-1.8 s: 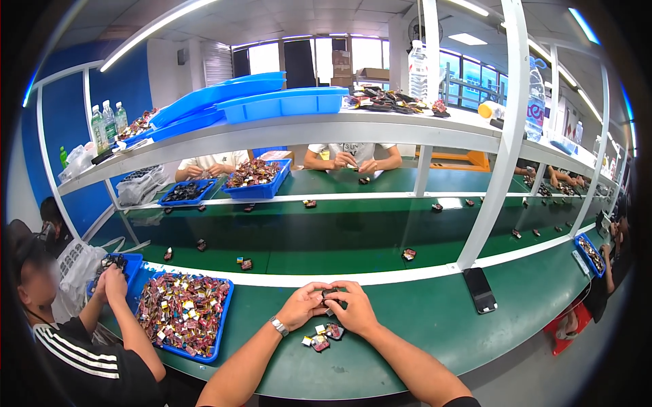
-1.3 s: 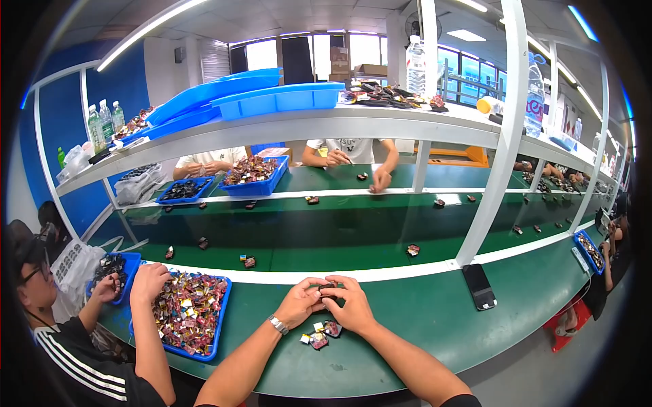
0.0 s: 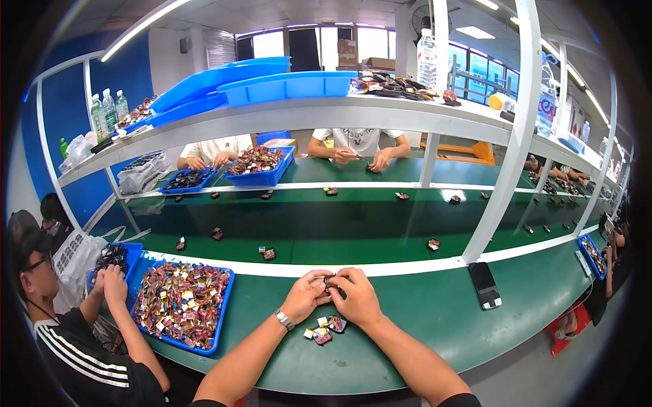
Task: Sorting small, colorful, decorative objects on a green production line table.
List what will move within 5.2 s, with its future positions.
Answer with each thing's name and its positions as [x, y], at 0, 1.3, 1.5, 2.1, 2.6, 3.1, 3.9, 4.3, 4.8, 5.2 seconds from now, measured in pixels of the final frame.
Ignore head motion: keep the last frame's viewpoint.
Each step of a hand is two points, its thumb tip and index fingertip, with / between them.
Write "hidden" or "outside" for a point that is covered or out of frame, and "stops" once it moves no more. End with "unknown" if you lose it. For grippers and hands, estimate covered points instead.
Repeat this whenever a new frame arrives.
small red circuit module with yellow-white battery: [330, 284] [321, 281] [294, 281] [330, 289] [352, 292] [347, 291] [342, 284] [342, 282] [345, 289] [364, 254]
left hand: [324, 284]/[329, 274] [331, 287]/[337, 279] [331, 286]/[338, 278] [329, 287]/[336, 279] [325, 284]/[329, 278] [330, 290]/[335, 278] [328, 290]/[332, 279] [328, 288]/[332, 279] [330, 287]/[332, 283] [312, 273]/[312, 269]
right hand: [334, 287]/[334, 283] [340, 291]/[340, 287] [339, 290]/[340, 286] [338, 291]/[338, 286] [333, 287]/[335, 279] [342, 285]/[340, 279] [335, 291]/[335, 286] [333, 289]/[334, 284] [338, 287]/[339, 281] [375, 253]/[376, 250]

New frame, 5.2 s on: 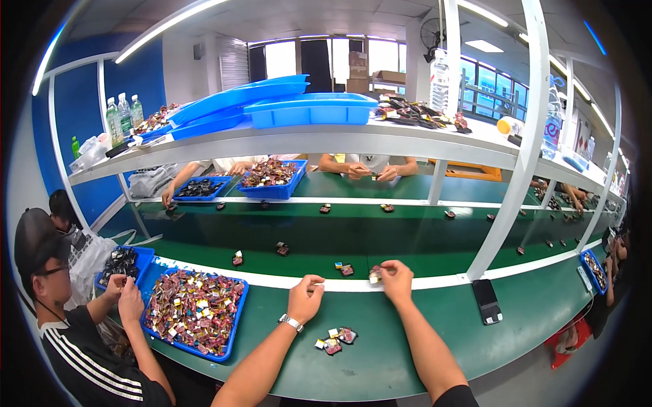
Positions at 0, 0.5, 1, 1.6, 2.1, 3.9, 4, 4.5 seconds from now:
small red circuit module with yellow-white battery: [377, 274] [396, 261] stops
small red circuit module with blue battery: [345, 270] [346, 267] [343, 297] [336, 295] [341, 299] [348, 296] stops
left hand: [321, 287]/[320, 283] [313, 288]/[314, 288] [329, 296]/[335, 300] [329, 297]/[336, 289] [334, 300]/[341, 292] [332, 300]/[337, 294] stops
right hand: [381, 269]/[382, 266] [343, 276]/[359, 264] [346, 308]/[350, 286] [339, 304]/[339, 296] [343, 308]/[345, 304] [339, 307]/[336, 302] stops

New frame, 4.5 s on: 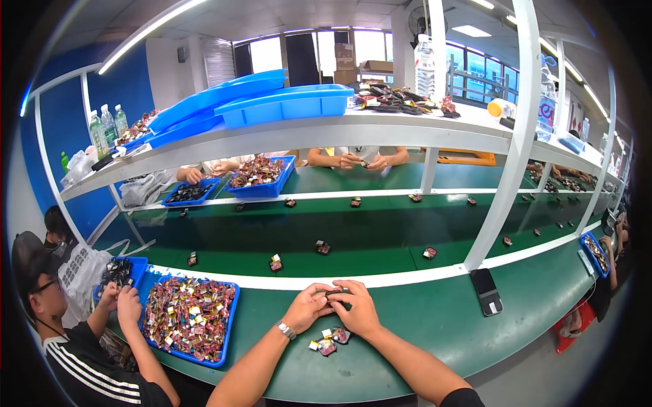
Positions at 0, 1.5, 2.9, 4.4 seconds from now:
small red circuit module with blue battery: [334, 295] [328, 296] [375, 263] [407, 254]
right hand: [334, 303]/[331, 297] [335, 299]/[335, 293] [379, 258]/[381, 256] [343, 305]/[338, 296]

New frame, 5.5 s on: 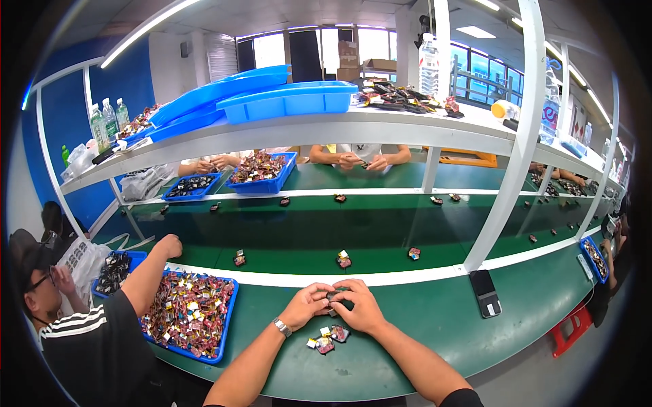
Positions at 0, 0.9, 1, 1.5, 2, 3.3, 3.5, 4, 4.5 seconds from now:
small red circuit module with yellow-white battery: [343, 260] [343, 260] [343, 260] [343, 260] [343, 260] [343, 260] [343, 260] [391, 257] [323, 305]
left hand: [327, 301]/[332, 291] [326, 298]/[330, 290] [325, 297]/[329, 288] [324, 295]/[329, 286] [324, 294]/[329, 287] [326, 295]/[328, 290] [324, 291]/[324, 281] [322, 290]/[325, 284] [320, 286]/[330, 289]
right hand: [334, 306]/[335, 302] [330, 305]/[328, 298] [330, 305]/[327, 297] [330, 302]/[327, 296] [333, 300]/[332, 294] [334, 297]/[335, 289] [349, 274]/[351, 269] [395, 264]/[410, 248] [339, 309]/[342, 278]

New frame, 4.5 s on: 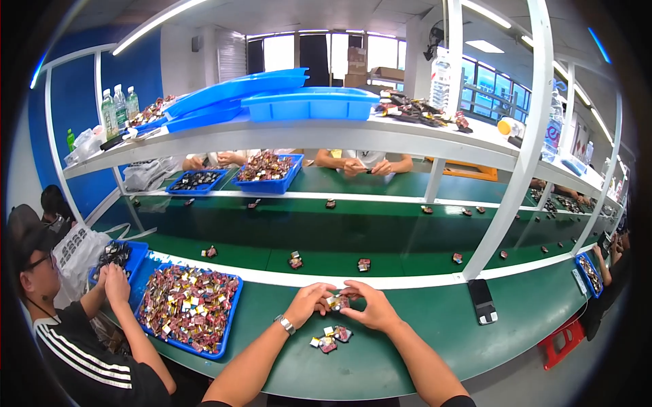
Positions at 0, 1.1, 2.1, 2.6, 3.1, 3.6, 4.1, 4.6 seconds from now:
left hand: [325, 288]/[334, 291] [332, 297]/[338, 290] [335, 304]/[341, 292] [333, 299]/[339, 292] [330, 299]/[335, 291] stops
right hand: [343, 310]/[347, 281] [344, 304]/[343, 298] [343, 305]/[343, 301] [340, 307]/[340, 302] [338, 304]/[336, 299] [336, 305]/[335, 298] [336, 306]/[333, 299] [339, 303]/[337, 295]

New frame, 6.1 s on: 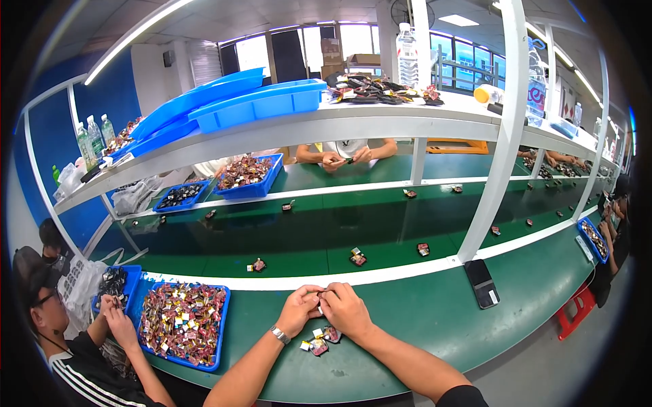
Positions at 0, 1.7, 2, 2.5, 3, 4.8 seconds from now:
small red circuit module with yellow-white battery: [321, 301] [320, 266] stops
small red circuit module with yellow-white battery: [358, 257] [358, 257] [358, 257] [393, 254] [330, 310] [331, 299]
left hand: [317, 297]/[321, 290] [321, 297]/[325, 294] [319, 297]/[323, 294] [320, 296]/[324, 292] [321, 296]/[333, 296] [325, 303]/[330, 291]

